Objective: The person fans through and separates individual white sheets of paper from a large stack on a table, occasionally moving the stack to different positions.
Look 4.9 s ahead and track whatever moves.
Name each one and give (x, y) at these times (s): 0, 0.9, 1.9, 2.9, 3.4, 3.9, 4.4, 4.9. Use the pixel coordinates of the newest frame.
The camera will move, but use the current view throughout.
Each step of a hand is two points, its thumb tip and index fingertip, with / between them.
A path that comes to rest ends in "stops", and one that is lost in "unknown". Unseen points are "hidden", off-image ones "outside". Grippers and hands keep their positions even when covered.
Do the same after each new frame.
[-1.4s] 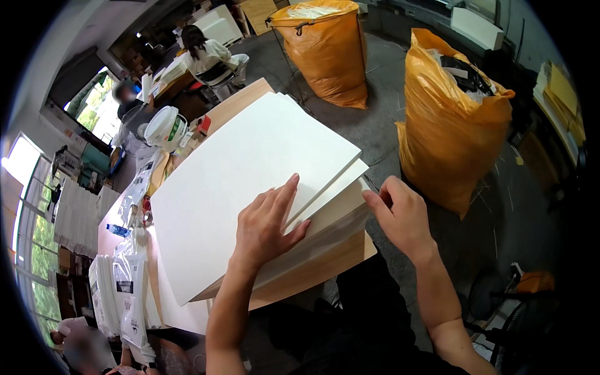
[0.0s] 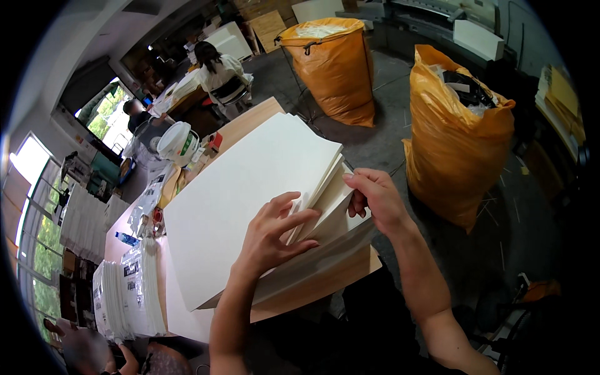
bundle of white paper sheets: (244, 197) (244, 194) (244, 197) (254, 201) (247, 209) (257, 229) (210, 262) (148, 309)
left hand: (314, 244)/(316, 214) (311, 244)/(315, 216) (304, 230)/(311, 213) (312, 249)/(319, 211) (201, 305)/(194, 298) (217, 316)/(237, 304) (218, 340)/(212, 319) (190, 374)/(180, 361)
right hand: (347, 174)/(354, 195) (351, 173)/(356, 198) (352, 176)/(358, 199) (320, 260)/(321, 236) (323, 260)/(330, 237) (337, 240)/(335, 221) (325, 242)/(325, 214) (191, 312)/(189, 293)

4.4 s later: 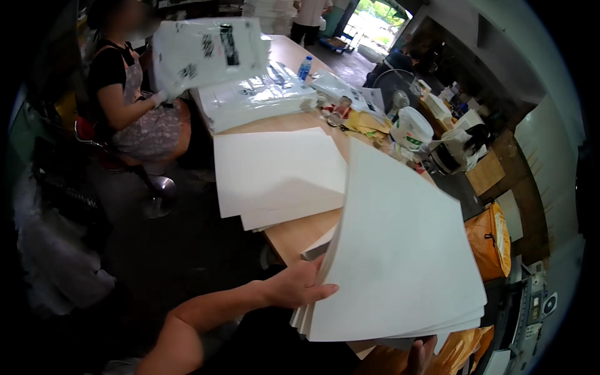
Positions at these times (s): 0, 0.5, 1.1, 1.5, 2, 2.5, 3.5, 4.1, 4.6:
bundle of white paper sheets: (398, 248) (327, 162) (462, 245) (441, 266) (437, 265) (440, 261) (386, 202) (303, 132) (288, 167)
left hand: (337, 289)/(338, 260) (229, 233)/(236, 205) (375, 271)/(382, 253) (373, 261)/(373, 256) (368, 259)/(368, 255) (374, 262)/(373, 256) (291, 247)/(296, 221) (231, 187)/(236, 176) (235, 192)/(235, 188)
right hand: (426, 335)/(432, 324) (363, 249)/(369, 232) (447, 320)/(459, 308) (429, 312)/(426, 311) (427, 311)/(421, 311) (432, 312)/(418, 322) (404, 274)/(401, 275) (305, 178)/(308, 178) (283, 206)/(284, 209)

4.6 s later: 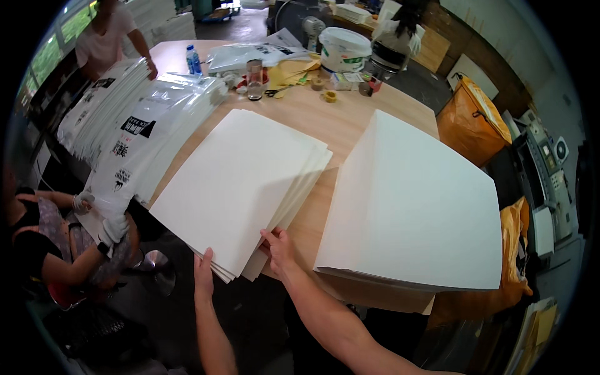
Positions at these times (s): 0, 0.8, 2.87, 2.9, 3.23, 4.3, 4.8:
bundle of white paper sheets: (239, 187) (259, 195) stops
large stack of white paper: (417, 206) (417, 206) (407, 204) (406, 203) (414, 207) (391, 197) (388, 198)
left hand: (208, 249)/(206, 241) (272, 247)/(281, 216) (296, 232)/(295, 212) (297, 231)/(297, 212) (316, 237)/(312, 212) (285, 236)/(281, 220) (288, 245)/(298, 239)
right hand: (263, 229)/(266, 228) (481, 306)/(474, 306) (403, 318)/(397, 324) (404, 318)/(398, 323) (409, 314)/(403, 319) (465, 269)/(457, 257) (479, 248)/(472, 236)

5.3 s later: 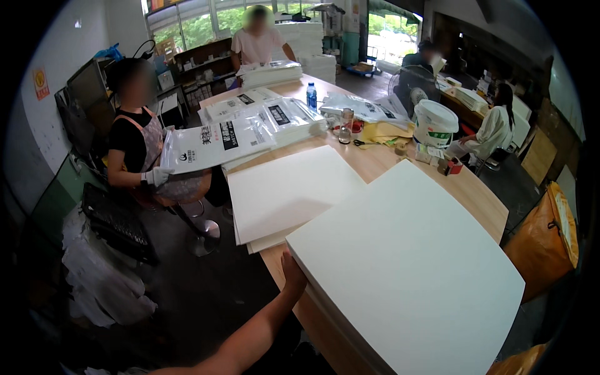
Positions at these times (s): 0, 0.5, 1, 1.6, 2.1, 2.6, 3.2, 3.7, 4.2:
left hand: (294, 248)/(300, 251) (299, 248)/(300, 253) (303, 233)/(318, 237) (321, 245)/(333, 251) (290, 226)/(317, 217) (298, 234)/(313, 216) (304, 228)/(318, 213) (284, 216)/(311, 215) (270, 205)/(286, 195)
right hand: (470, 354)/(471, 339) (467, 351)/(468, 336) (470, 355)/(470, 340) outside/(470, 360) outside/(465, 367) outside outside outside outside

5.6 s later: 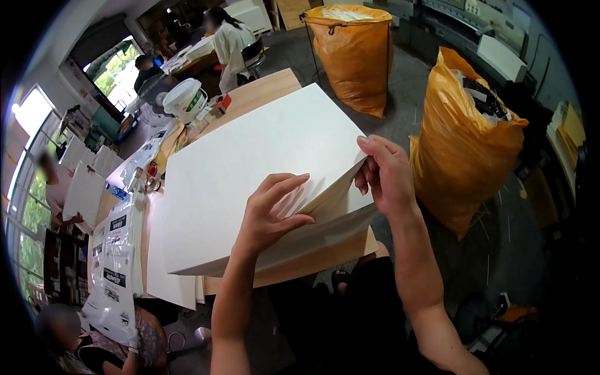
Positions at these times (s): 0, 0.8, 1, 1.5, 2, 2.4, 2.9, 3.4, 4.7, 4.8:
bundle of white paper sheets: (262, 173) (261, 169) (256, 170) (247, 173) (246, 170) (227, 179) (252, 176) (262, 169) (222, 180) (218, 179)
left hand: (316, 223)/(304, 177) (308, 211)/(310, 187) (306, 206)/(313, 190) (309, 205)/(310, 183) (316, 218)/(316, 188) (320, 212)/(320, 188) (317, 210)/(314, 180) (305, 211)/(305, 179) (323, 197)/(334, 173) (320, 197)/(335, 182)
right hand: (363, 135)/(373, 163) (367, 141)/(372, 171) (359, 140)/(369, 165) (359, 143)/(369, 168) (371, 140)/(379, 163) (350, 215)/(347, 197) (344, 222)/(342, 198) (322, 226)/(318, 193) (389, 182)/(397, 180) (388, 187)/(399, 194)

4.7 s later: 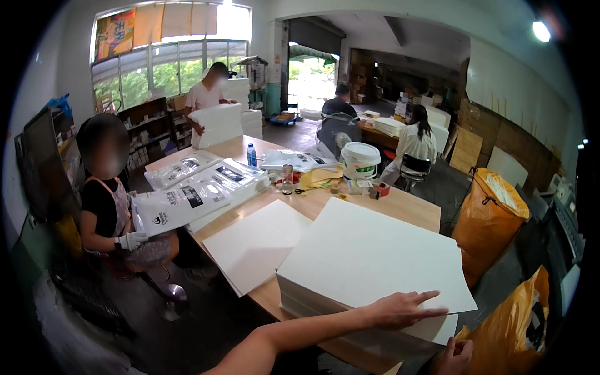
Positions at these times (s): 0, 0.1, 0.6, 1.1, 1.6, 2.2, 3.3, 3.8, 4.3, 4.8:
bundle of white paper sheets: (375, 255) (374, 251) (383, 256) (409, 267) (415, 270) (419, 272) (419, 271) (415, 272) (411, 271) (413, 267)
left hand: (418, 319)/(438, 311) (418, 318)/(435, 316) (419, 323)/(429, 316) (412, 332)/(427, 313) (411, 315)/(428, 312) (410, 312)/(426, 306) (404, 326)/(426, 314) (402, 328)/(429, 317) (407, 324)/(423, 311) (418, 307)/(433, 311)
right hand: (454, 338)/(456, 342) (450, 341)/(449, 351) (464, 313)/(462, 325) (468, 308)/(462, 323) (460, 308)/(452, 322) (461, 308)/(452, 323) (464, 306)/(456, 320) (409, 336)/(419, 326) (441, 341)/(441, 343) (464, 314)/(456, 328)

